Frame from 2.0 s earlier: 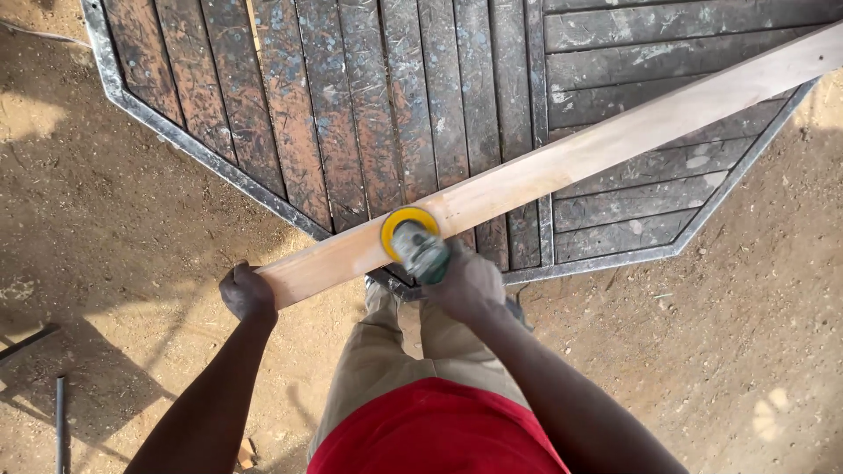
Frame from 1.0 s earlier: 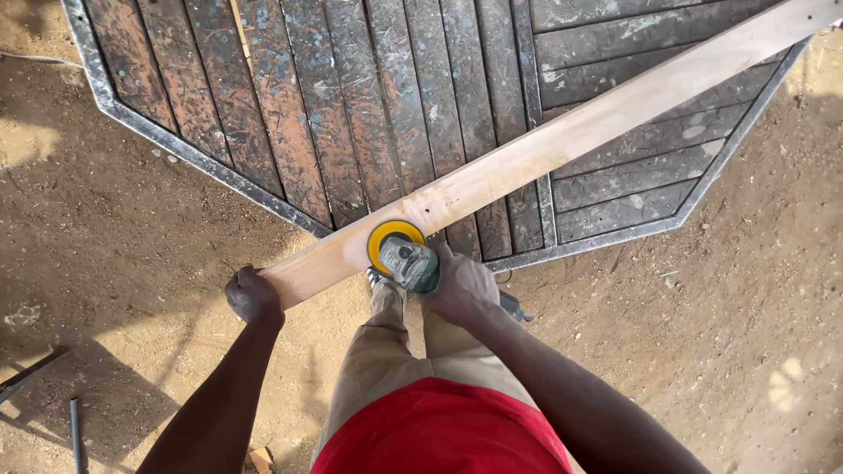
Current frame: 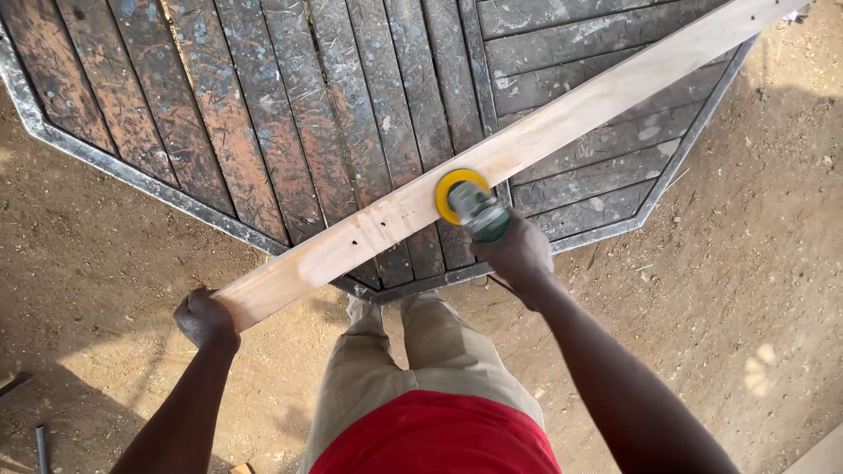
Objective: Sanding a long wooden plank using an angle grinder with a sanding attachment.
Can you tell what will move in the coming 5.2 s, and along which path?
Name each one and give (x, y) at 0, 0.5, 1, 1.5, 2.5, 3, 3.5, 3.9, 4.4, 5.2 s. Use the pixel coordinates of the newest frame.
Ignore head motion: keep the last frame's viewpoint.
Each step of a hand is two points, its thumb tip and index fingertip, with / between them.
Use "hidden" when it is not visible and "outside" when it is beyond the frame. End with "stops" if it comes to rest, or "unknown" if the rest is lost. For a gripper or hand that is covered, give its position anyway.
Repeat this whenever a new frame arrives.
long pale wooden plank: (514, 149) (536, 139) (547, 132) (550, 131) (530, 141) (529, 143) (526, 141) (528, 146) (515, 146) (487, 164)
green angle grinder with yellow sanding disc: (486, 219) (448, 250) (601, 149) (507, 186) (587, 169) (502, 222) (476, 238) (572, 195) (346, 297) (335, 272)
right hand: (470, 249)/(495, 231) (455, 273)/(466, 249) (574, 174)/(591, 168) (497, 219)/(506, 212) (560, 196)/(570, 188) (486, 251)/(499, 238) (466, 272)/(478, 229) (546, 220)/(563, 215) (344, 331)/(370, 288) (318, 304)/(358, 273)

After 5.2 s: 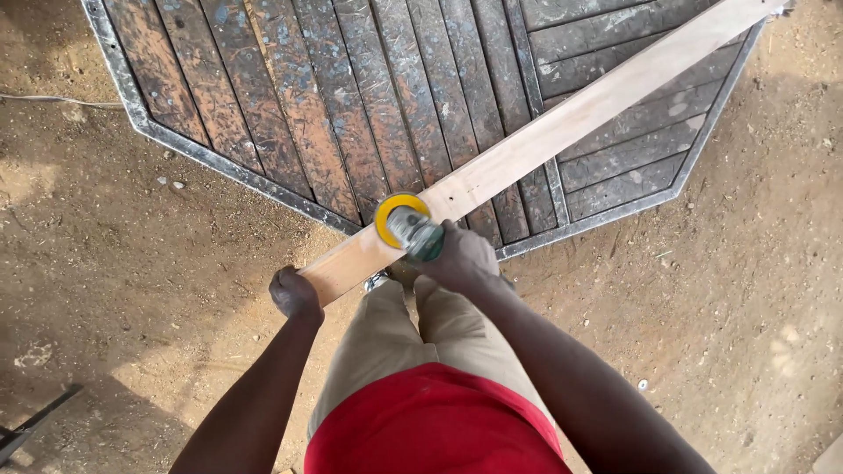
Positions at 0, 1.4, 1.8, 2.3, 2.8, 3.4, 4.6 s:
long pale wooden plank: (543, 140) (545, 138) (543, 140) (538, 141) (525, 150) (491, 172) (477, 179)
green angle grinder with yellow sanding disc: (421, 238) (423, 256) (523, 221) (518, 225) (386, 292) (385, 290) (435, 252)
left hand: (291, 270)/(303, 271) (290, 270)/(301, 272) (294, 271)/(303, 273) (294, 269)/(302, 267) (307, 262)/(314, 260) (306, 260)/(316, 266) (251, 262)/(316, 268)
right hand: (411, 266)/(439, 240) (411, 284)/(439, 257) (500, 248)/(529, 234) (496, 251)/(523, 237) (384, 325)/(404, 282) (386, 322)/(396, 278) (425, 286)/(450, 251)

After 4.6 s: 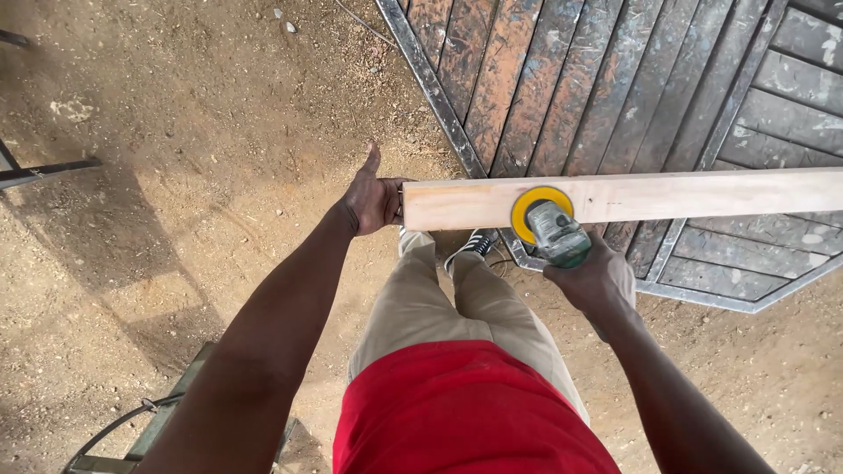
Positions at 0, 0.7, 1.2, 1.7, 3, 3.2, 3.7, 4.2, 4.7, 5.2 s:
long pale wooden plank: (632, 196) (634, 196) (645, 196) (648, 196) (645, 194) (641, 196) (655, 197) (675, 200) (682, 197) (689, 194)
green angle grinder with yellow sanding disc: (562, 241) (551, 237) (500, 218) (483, 221) (570, 277) (579, 274) (513, 247) (614, 252) (627, 244) (620, 201)
left hand: (366, 146)/(418, 188) (366, 150)/(420, 190) (365, 150)/(416, 190) (368, 148)/(417, 189) (403, 177)/(409, 186) stops
right hand: (538, 267)/(572, 247) (532, 267)/(565, 243) (485, 251)/(516, 227) (466, 250)/(502, 230) (550, 305)/(579, 290) (555, 296)/(582, 283) (493, 276)/(522, 248) (581, 275)/(611, 267) (590, 266)/(623, 250) (592, 229)/(622, 218)

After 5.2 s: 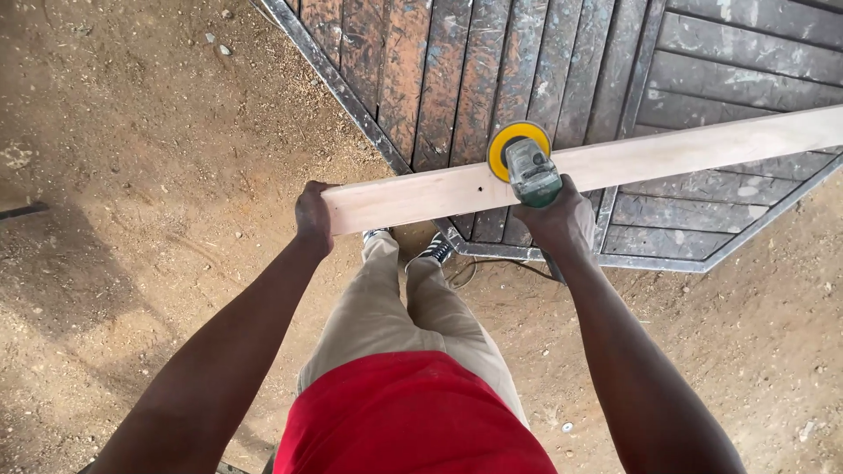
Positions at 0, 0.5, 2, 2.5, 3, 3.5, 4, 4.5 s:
long pale wooden plank: (606, 163) (606, 164) (627, 162) (629, 163) (625, 162) (623, 162) stops
green angle grinder with yellow sanding disc: (533, 178) (536, 211) (568, 225) (577, 199) (585, 217) (590, 184) (515, 195) (591, 182)
left hand: (330, 183)/(338, 185) (324, 155)/(336, 189) (324, 159)/(327, 188) (326, 160)/(328, 188) (326, 159)/(330, 188) (325, 160)/(330, 188) (323, 157)/(333, 189) (277, 181)/(328, 181)
right hand: (511, 209)/(540, 195) (514, 238)/(544, 221) (556, 250)/(578, 230) (561, 228)/(584, 207) (568, 241)/(590, 217) (563, 211)/(590, 203) (497, 226)/(526, 205) (565, 212)/(580, 198)

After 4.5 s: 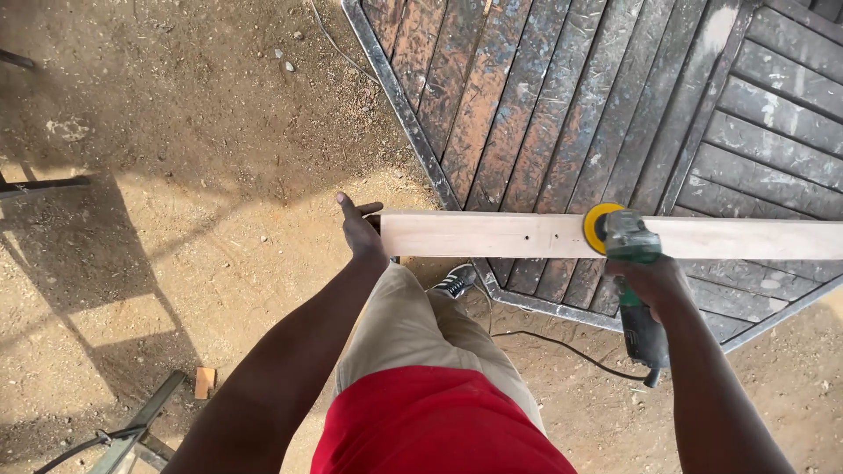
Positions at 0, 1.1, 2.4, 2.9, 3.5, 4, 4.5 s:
long pale wooden plank: (665, 237) (677, 233) (732, 233) (705, 234) (704, 239) (707, 240) (685, 247)
green angle grinder with yellow sanding disc: (634, 250) (663, 237) (668, 221) outside (842, 242) (646, 236) (572, 234)
left hand: (337, 198)/(382, 205) (329, 196)/(380, 200) (378, 188)/(378, 205) (371, 196)/(373, 205) (373, 215)/(378, 216) (371, 218)/(375, 215) (351, 220)/(364, 221)
right hand: (605, 274)/(620, 263) (637, 265)/(667, 265) (652, 253)/(676, 239) (835, 260)/outside (819, 260)/(835, 260) (637, 268)/(648, 259) (576, 270)/(590, 251)

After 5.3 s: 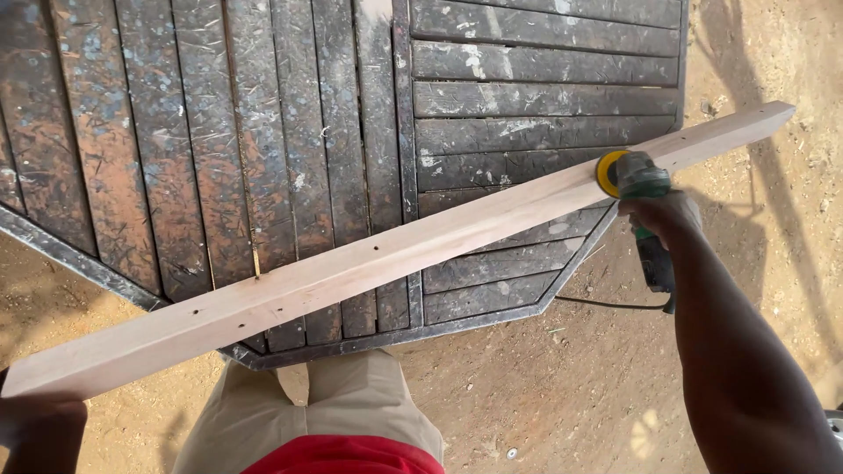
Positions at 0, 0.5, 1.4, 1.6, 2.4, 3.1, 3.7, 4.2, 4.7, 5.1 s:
long pale wooden plank: (441, 237) (443, 234) (448, 226) (415, 240) (314, 287) (294, 279) (340, 270) (391, 234) (364, 248) (362, 246)
green angle grinder with yellow sanding disc: (644, 187) (530, 222) (414, 245) (232, 303) (164, 299) (125, 292) (442, 294) (427, 362) (316, 321) (137, 398)
right hand: (620, 215)/(636, 213) (516, 256)/(536, 238) (408, 293)/(438, 265) (226, 354)/(278, 296) (161, 363)/(211, 303) (118, 350)/(173, 286) (420, 337)/(447, 310) (397, 398)/(420, 387) (276, 365)/(335, 338) (125, 449)/(183, 385)

